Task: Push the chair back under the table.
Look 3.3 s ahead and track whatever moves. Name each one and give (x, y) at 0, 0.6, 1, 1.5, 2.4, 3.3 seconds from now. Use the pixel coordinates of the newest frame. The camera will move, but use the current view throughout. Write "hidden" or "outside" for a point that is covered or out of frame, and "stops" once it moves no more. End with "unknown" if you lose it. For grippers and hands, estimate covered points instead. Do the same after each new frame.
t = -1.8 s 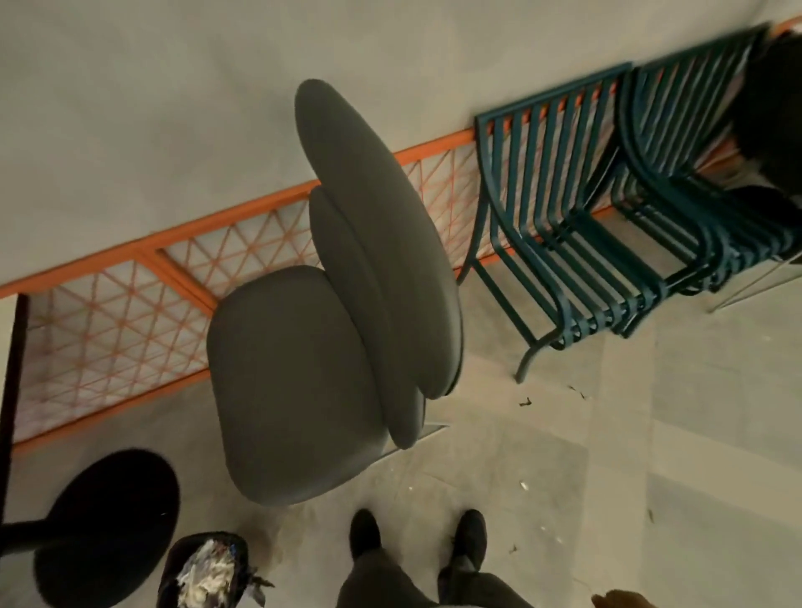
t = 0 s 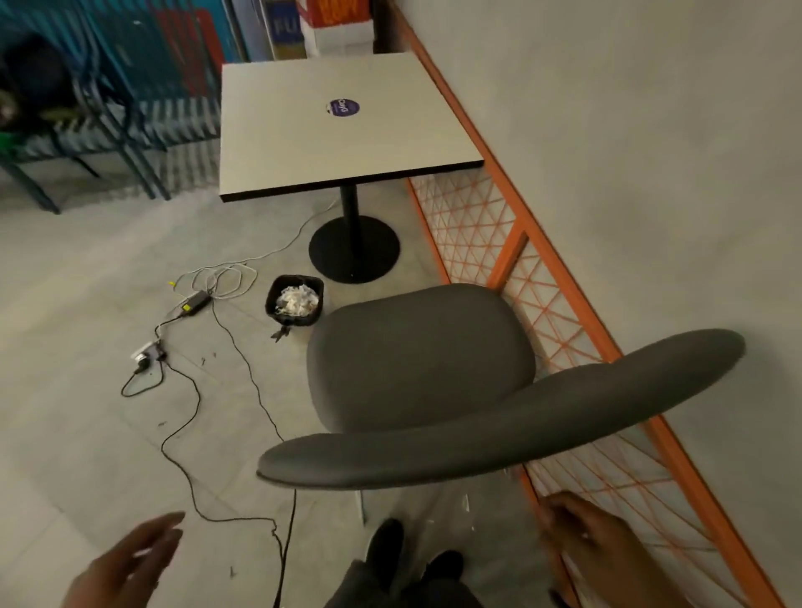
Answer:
gray padded chair: (439, 401) (444, 393) (449, 393) (425, 394) (404, 290) (377, 229)

